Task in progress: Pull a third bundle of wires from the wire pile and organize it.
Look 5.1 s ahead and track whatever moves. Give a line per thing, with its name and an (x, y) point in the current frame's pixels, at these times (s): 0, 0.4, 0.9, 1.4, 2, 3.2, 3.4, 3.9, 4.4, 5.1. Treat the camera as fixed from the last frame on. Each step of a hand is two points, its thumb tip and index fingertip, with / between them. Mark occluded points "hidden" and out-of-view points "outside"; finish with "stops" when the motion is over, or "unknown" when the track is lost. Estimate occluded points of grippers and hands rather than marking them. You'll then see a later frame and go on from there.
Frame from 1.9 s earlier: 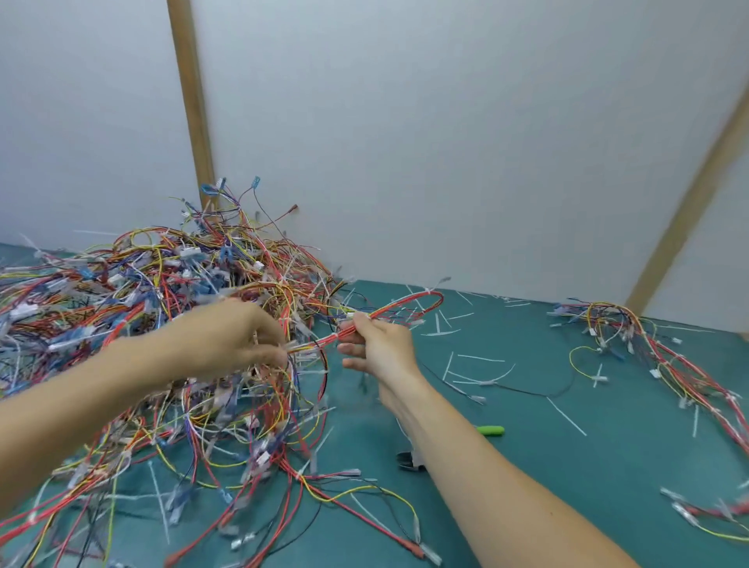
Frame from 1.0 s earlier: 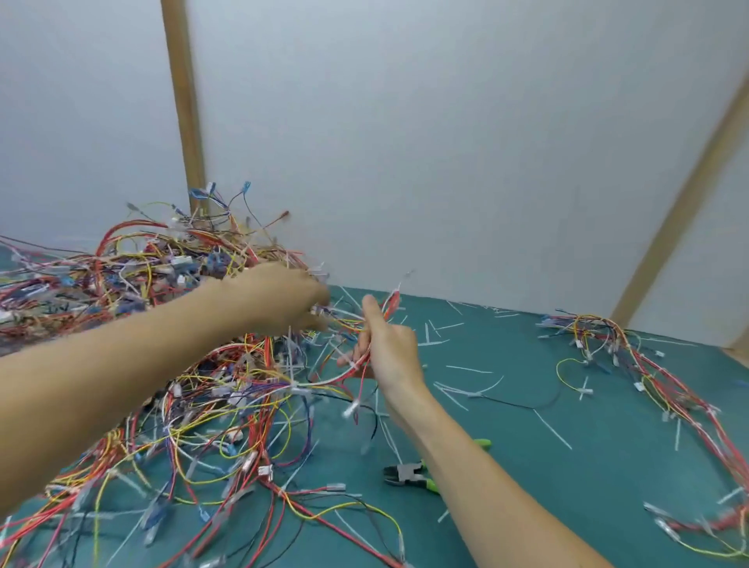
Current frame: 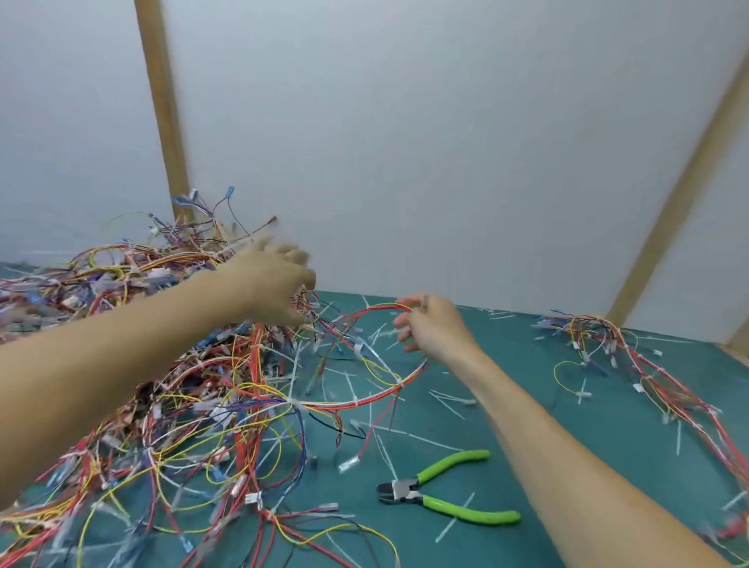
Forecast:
red multicolored wire bundle: (415, 372) (411, 378) (424, 374) (427, 405) (381, 400) (447, 351) (550, 282) (512, 344) (484, 358) (561, 349)
green-handled cutting pliers: (427, 488) (427, 488) (427, 488) (427, 488) (427, 488) (427, 488) (427, 488) (427, 488) (427, 488) (362, 427)
large tangled wire pile: (146, 351) (157, 347) (152, 351) (165, 351) (134, 363) (93, 384) (91, 382) (168, 352) (194, 334) (194, 334)
left hand: (308, 319)/(310, 289) (301, 339)/(291, 338) (283, 325)/(297, 301) (242, 243)/(221, 255) (310, 420)/(299, 394) (197, 358)/(218, 374) (229, 351)/(247, 360) (360, 522)/(341, 501) (380, 450)/(375, 426) (398, 436)/(358, 402)
right hand: (412, 320)/(395, 307) (412, 298)/(400, 315) (496, 317)/(482, 311) (462, 347)/(473, 359) (393, 394)/(423, 432) (470, 280)/(453, 298) (614, 196)/(600, 206) (540, 267)/(535, 269) (508, 312)/(503, 315) (582, 266)/(582, 274)

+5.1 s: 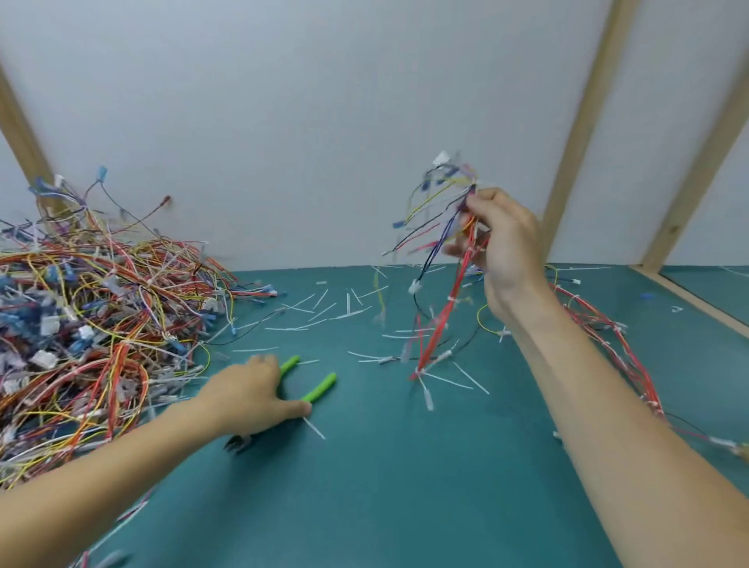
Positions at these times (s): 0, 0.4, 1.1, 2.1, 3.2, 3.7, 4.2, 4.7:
red multicolored wire bundle: (454, 290) (367, 382) (356, 428) (356, 405) (328, 396) (347, 371) (353, 359) (340, 360)
green-handled cutting pliers: (275, 404) (227, 384) stops
left hand: (313, 406)/(273, 379) (314, 329)/(332, 332) (321, 344)/(330, 351) (337, 356)/(341, 362) (302, 333)/(312, 331) (297, 345)/(305, 325) (341, 366)/(348, 361) (334, 354)/(337, 361)
right hand: (465, 200)/(462, 208) (364, 319)/(361, 331) (337, 378)/(337, 390) (339, 363)/(340, 374) (331, 401)/(338, 414) (342, 372)/(342, 384) (352, 360)/(356, 368) (338, 366)/(335, 363)

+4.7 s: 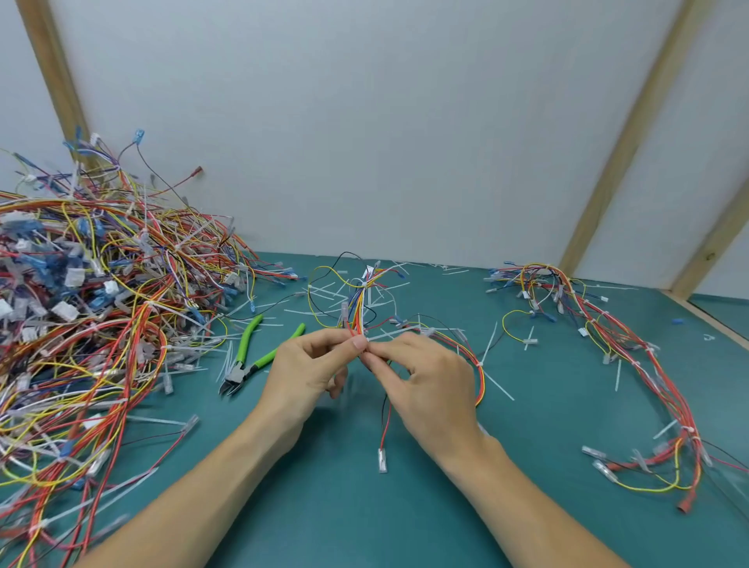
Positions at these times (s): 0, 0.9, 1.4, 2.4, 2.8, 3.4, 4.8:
red multicolored wire bundle: (369, 345) (351, 369) (360, 356) (345, 357) (336, 345) (336, 325) (316, 313)
left hand: (364, 339)/(364, 346) (326, 328)/(328, 328) (332, 327)/(337, 332) (320, 322)/(324, 326) (298, 307)/(304, 316) (345, 325)/(342, 351) (361, 335)/(365, 339)
right hand: (366, 352)/(362, 348) (361, 374)/(365, 385) (370, 368)/(368, 373) (416, 343)/(399, 346) (373, 366)/(369, 375) (389, 346)/(384, 344) (372, 351)/(370, 350)

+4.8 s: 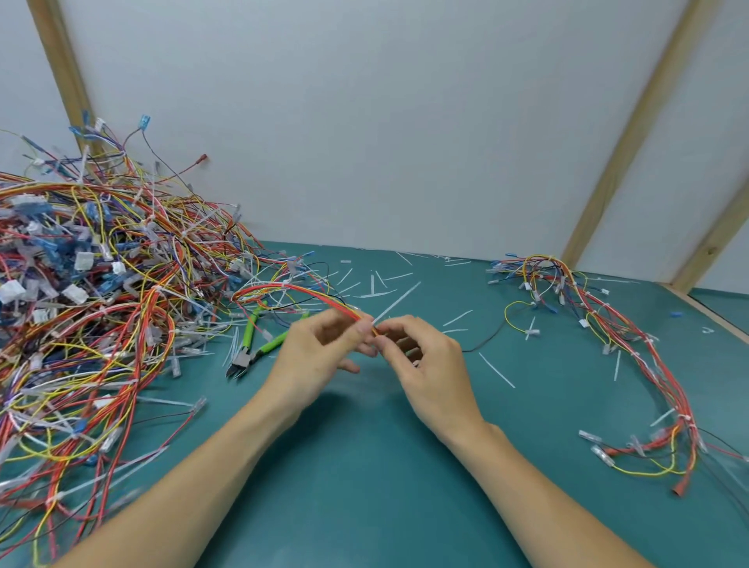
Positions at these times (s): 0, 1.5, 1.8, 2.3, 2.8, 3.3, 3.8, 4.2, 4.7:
red multicolored wire bundle: (322, 299) (289, 312) (319, 311) (369, 285) (441, 374) (453, 398) (467, 395) stops
left hand: (367, 320)/(370, 325) (354, 314)/(359, 321) (352, 310)/(360, 311) (277, 280)/(295, 288) (397, 380)/(423, 353) (312, 307)/(323, 311) (308, 312)/(285, 266) (366, 345)/(364, 354) (341, 309)/(367, 319)
right hand: (376, 336)/(375, 336) (390, 323)/(386, 320) (402, 323)/(393, 324) (471, 318)/(464, 315) (369, 323)/(388, 279) (446, 328)/(430, 330) (415, 344)/(392, 345) (454, 337)/(436, 325) (450, 330)/(458, 318)

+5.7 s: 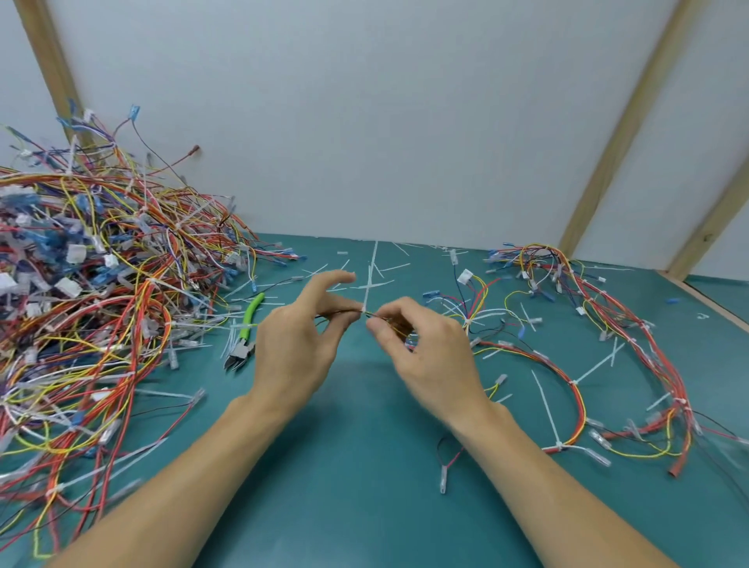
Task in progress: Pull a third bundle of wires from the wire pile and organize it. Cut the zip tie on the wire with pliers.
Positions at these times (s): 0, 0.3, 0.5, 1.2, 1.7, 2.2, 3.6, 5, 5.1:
green-handled cutting pliers: hidden hidden hidden (274, 336) (327, 320) (384, 321) (367, 303) (420, 299) (418, 303)
left hand: (357, 310)/(353, 278) (356, 318)/(354, 318) (369, 326)/(369, 331) (303, 339)/(258, 317) (332, 321)/(340, 314) (367, 320)/(392, 292) (356, 306)/(363, 305) (364, 327)/(368, 340) (367, 329)/(369, 335)
right hand: (374, 318)/(378, 321) (373, 323)/(379, 318) (379, 321)/(383, 322) (376, 337)/(386, 389) (399, 304)/(384, 316) (348, 353)/(341, 345) (374, 309)/(354, 327) (392, 323)/(399, 330) (392, 323)/(398, 329)

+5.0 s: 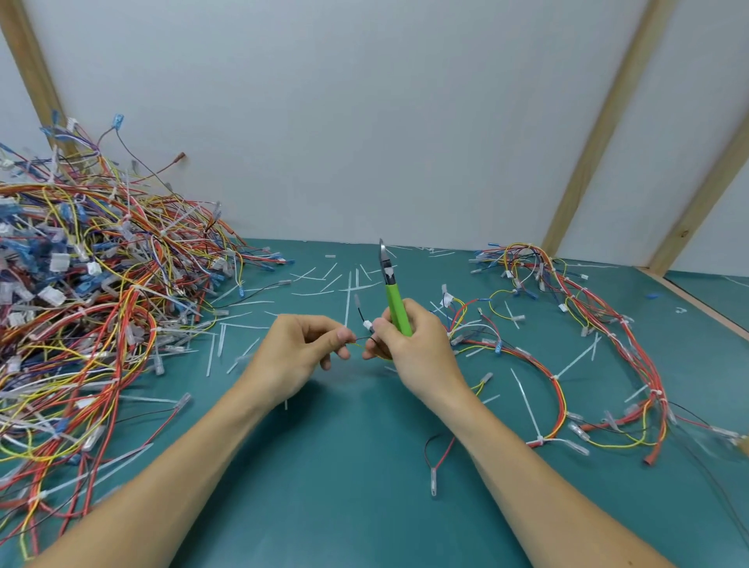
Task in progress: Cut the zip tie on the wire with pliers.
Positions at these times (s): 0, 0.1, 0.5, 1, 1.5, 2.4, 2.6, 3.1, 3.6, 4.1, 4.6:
green-handled cutting pliers: (394, 299) (393, 302) (383, 298) (387, 307) (395, 308) (380, 316) stops
left hand: (348, 328)/(353, 341) (351, 330)/(353, 336) (352, 321)/(353, 318) (349, 320)/(351, 327) (355, 318)/(363, 321) (314, 298)/(317, 310) (321, 299)/(323, 311) (321, 297)/(322, 311) (329, 303)/(331, 317) (318, 297)/(321, 312) (327, 300)/(328, 314)
right hand: (376, 324)/(382, 330) (376, 324)/(382, 330) (358, 318)/(366, 327) (363, 329)/(364, 333) (362, 322)/(359, 325) (369, 327)/(381, 317) stops

